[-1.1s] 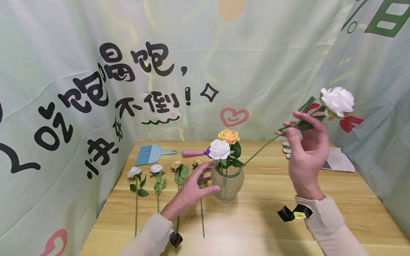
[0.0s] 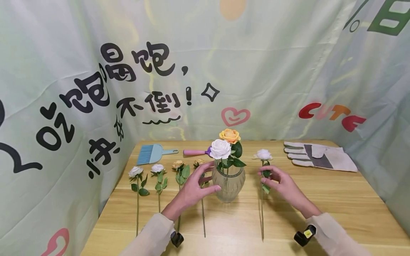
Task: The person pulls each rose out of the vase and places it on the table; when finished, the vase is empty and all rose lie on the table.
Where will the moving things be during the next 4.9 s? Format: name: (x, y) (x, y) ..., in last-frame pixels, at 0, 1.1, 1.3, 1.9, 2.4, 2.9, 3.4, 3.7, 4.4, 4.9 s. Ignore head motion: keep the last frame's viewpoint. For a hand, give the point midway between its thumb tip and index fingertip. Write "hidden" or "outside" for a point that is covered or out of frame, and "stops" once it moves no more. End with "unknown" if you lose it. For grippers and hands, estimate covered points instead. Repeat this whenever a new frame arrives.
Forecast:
white rose: (264, 182) (253, 194) stops
white rose: (224, 166) (224, 166) (224, 166) (224, 166) (224, 166) (223, 168) (227, 164) (230, 160) (238, 152) (264, 136)
right hand: (264, 175) (255, 185) (258, 177) (253, 155) (236, 166) (225, 170) (229, 165) (233, 161) (241, 151) (268, 131)

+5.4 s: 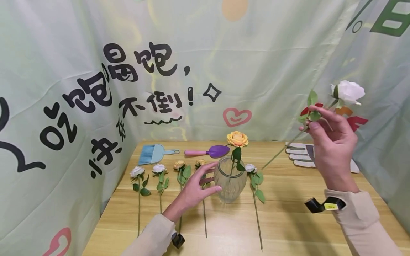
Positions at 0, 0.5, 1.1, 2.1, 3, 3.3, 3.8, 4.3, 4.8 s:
white rose: (309, 126) (305, 154) (289, 188) (279, 194) (282, 197) stops
orange rose: (234, 161) (234, 161) (234, 161) (234, 161) (234, 161) (232, 160) (226, 161) (223, 163) (233, 158)
right hand: (317, 118) (308, 151) (289, 178) (284, 180) (253, 160) (244, 166) (236, 167) (232, 169) (237, 160)

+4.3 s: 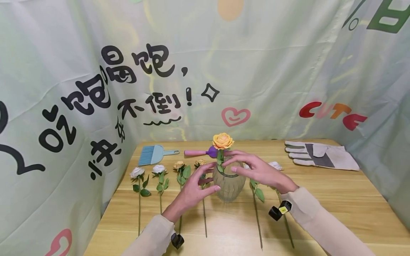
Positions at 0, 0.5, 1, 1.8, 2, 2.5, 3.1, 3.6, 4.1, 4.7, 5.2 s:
orange rose: (222, 162) (231, 157) (235, 152) (245, 144) (245, 144) (250, 139) (290, 110) (302, 122) (317, 151) (309, 188) (307, 200)
right hand: (230, 169) (236, 159) (237, 156) (244, 144) (245, 147) (251, 141) (289, 112) (305, 125) (319, 155) (313, 188) (310, 199)

